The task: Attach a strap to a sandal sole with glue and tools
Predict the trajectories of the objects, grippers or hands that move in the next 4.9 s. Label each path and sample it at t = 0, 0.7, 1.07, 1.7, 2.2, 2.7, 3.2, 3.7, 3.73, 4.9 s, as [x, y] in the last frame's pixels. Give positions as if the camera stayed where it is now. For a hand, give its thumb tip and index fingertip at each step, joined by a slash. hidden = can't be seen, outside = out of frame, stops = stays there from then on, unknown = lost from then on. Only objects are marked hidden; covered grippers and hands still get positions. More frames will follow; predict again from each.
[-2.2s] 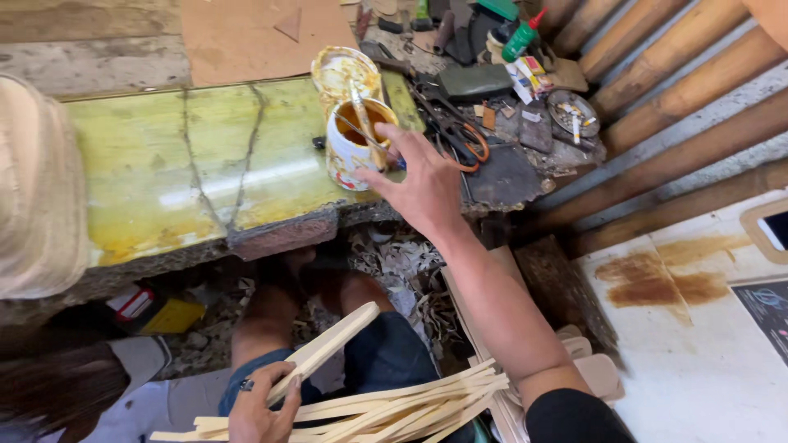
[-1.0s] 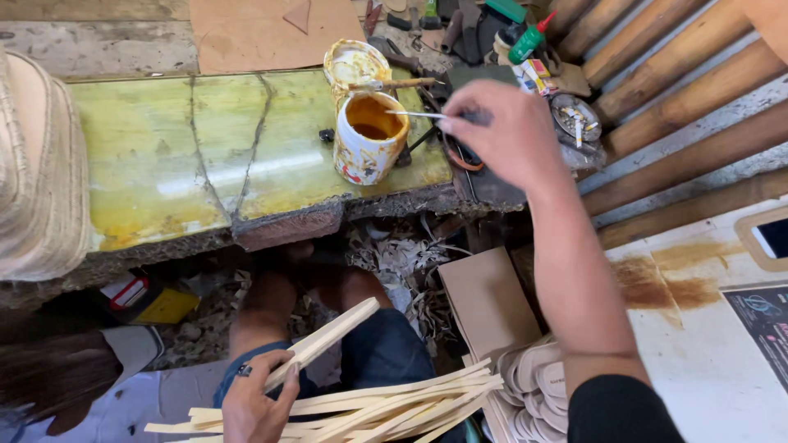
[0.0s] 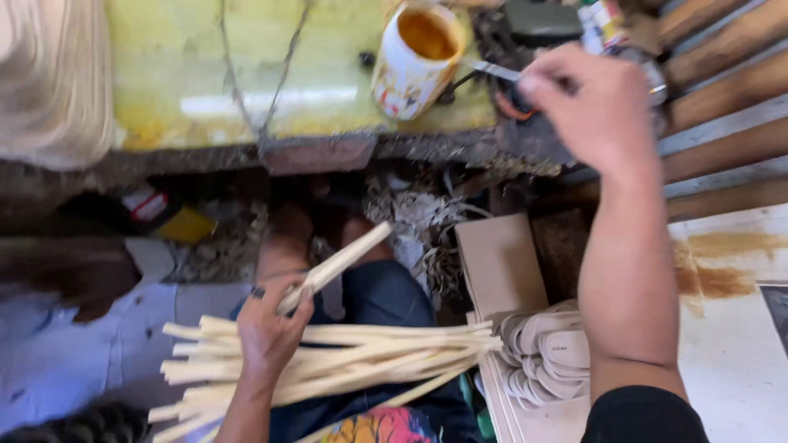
beige sandal sole with cream edge strip: [335, 265] [340, 265] [340, 263] [337, 264] [335, 266] [332, 271] [311, 267] [332, 285] stops
small screwdriver with blue-banded handle: [507, 74] [359, 300] [349, 303] [346, 308] [344, 311] [317, 87] [319, 73] hidden hidden hidden
left hand: [305, 290]/[302, 281] [312, 287]/[313, 282] [315, 286]/[313, 280] [310, 286]/[308, 282] [310, 288]/[308, 282] [308, 305]/[302, 285] [357, 356]/[339, 303] [344, 290]/[341, 264] [344, 290]/[343, 264] [350, 279]/[349, 270]
right hand: [529, 82]/[525, 76] [367, 307]/[361, 300] [356, 309]/[349, 302] [355, 317]/[349, 309] [355, 322]/[349, 313] [327, 105]/[321, 90] [331, 326]/[333, 277] [361, 287]/[352, 249] [363, 287]/[355, 251] [364, 278]/[365, 283]

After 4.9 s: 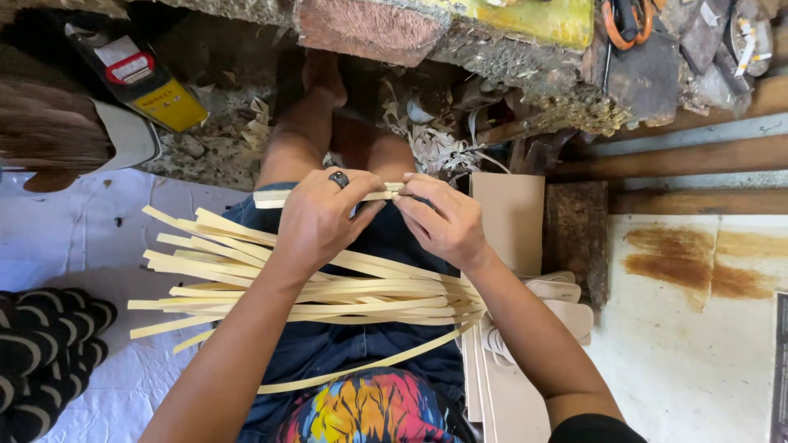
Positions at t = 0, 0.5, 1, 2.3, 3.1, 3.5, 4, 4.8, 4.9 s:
beige sandal sole with cream edge strip: [357, 193] [355, 193] [361, 194] [358, 202] [361, 202] [356, 196] [355, 195] [425, 203] [422, 202]
left hand: [378, 197]/[381, 185] [375, 195]/[379, 187] [377, 198]/[380, 192] [389, 204]/[385, 186] [384, 207]/[382, 192] [381, 204]/[383, 190] [385, 204]/[383, 188] [399, 215]/[420, 152] [390, 205]/[412, 147]
right hand: [400, 198]/[400, 203] [397, 195]/[397, 203] [397, 198]/[402, 175] [393, 196]/[397, 191] [406, 193]/[402, 194] [404, 189]/[402, 190] [402, 191]/[397, 192] [465, 157]/[455, 131] [477, 144]/[451, 128]

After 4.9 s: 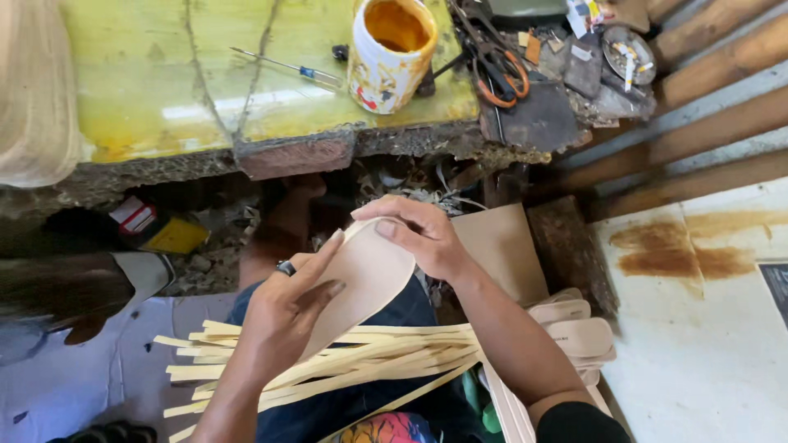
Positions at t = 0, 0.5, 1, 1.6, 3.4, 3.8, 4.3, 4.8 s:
beige sandal sole with cream edge strip: [355, 281] [356, 277] [311, 272] [321, 280] [322, 281] [311, 281] [333, 272] [317, 271]
small screwdriver with blue-banded handle: [288, 66] [288, 66] [288, 66] [257, 60] [280, 93] stops
left hand: [334, 288]/[337, 238] [339, 274]/[326, 232] [312, 282]/[321, 241] [333, 285]/[332, 264] [342, 283]/[331, 270] [321, 291]/[325, 268] [342, 281]/[334, 267] [333, 274]/[322, 260]
right hand: [381, 226]/[359, 219] [441, 201]/[365, 193] [481, 150]/[471, 151] [293, 76]/[296, 87] unknown

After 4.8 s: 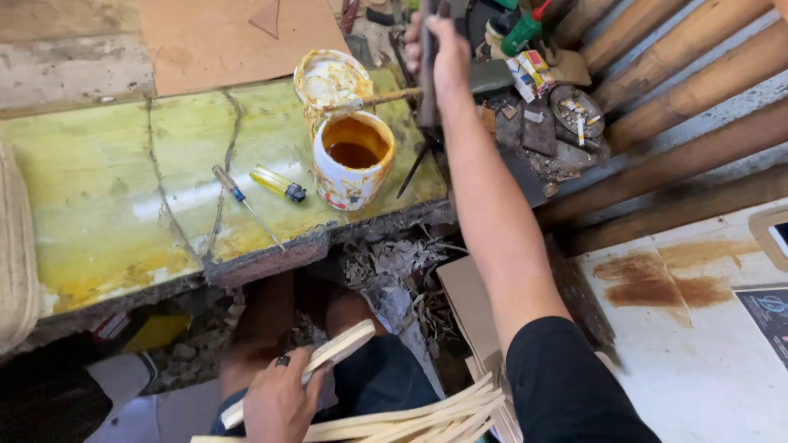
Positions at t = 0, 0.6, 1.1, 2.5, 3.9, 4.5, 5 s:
beige sandal sole with cream edge strip: [308, 367] [313, 377] [308, 376] [274, 348] [227, 394] [301, 401] [307, 383]
cobbler's hammer: [428, 62] [399, 394] [417, 351] [468, 354] outside [372, 362] [381, 371]
left hand: [325, 368]/[312, 353] [329, 377]/[317, 369] [325, 382]/[311, 378] [255, 347]/[249, 338] [184, 412]/[206, 384] [354, 407]/[337, 360] [317, 382]/[298, 358]
right hand: [431, 23]/[415, 25] [390, 403]/[401, 395] [413, 378]/[419, 363] [445, 348]/[442, 371] outside [355, 396]/[364, 342] [390, 393]/[397, 380]

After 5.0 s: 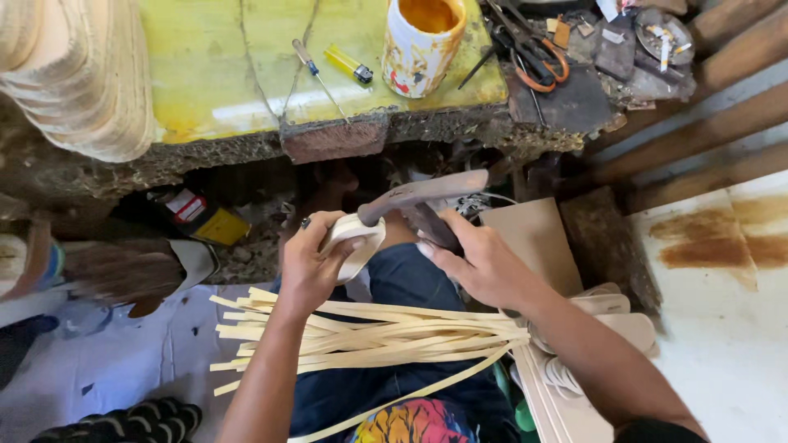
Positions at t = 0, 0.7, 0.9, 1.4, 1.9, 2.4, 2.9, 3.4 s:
beige sandal sole with cream edge strip: [352, 241] [301, 251] [295, 250] [347, 253] [354, 252] [359, 263] [363, 263] [334, 262]
cobbler's hammer: [422, 215] [384, 255] [387, 263] [408, 214] [418, 242] [435, 259] [405, 261] [501, 200]
left hand: [361, 242]/[347, 219] [286, 232]/[273, 214] [255, 226]/[245, 214] [317, 273]/[306, 247] [325, 275]/[318, 259] [324, 281]/[319, 266] [330, 278]/[324, 268] [302, 292]/[292, 272]
right hand: [426, 248]/[434, 242] [370, 259]/[367, 260] [370, 267]/[374, 262] [396, 253]/[409, 222] [416, 283]/[416, 246] [431, 280]/[436, 267] [411, 291]/[418, 272] [499, 211]/[503, 183]

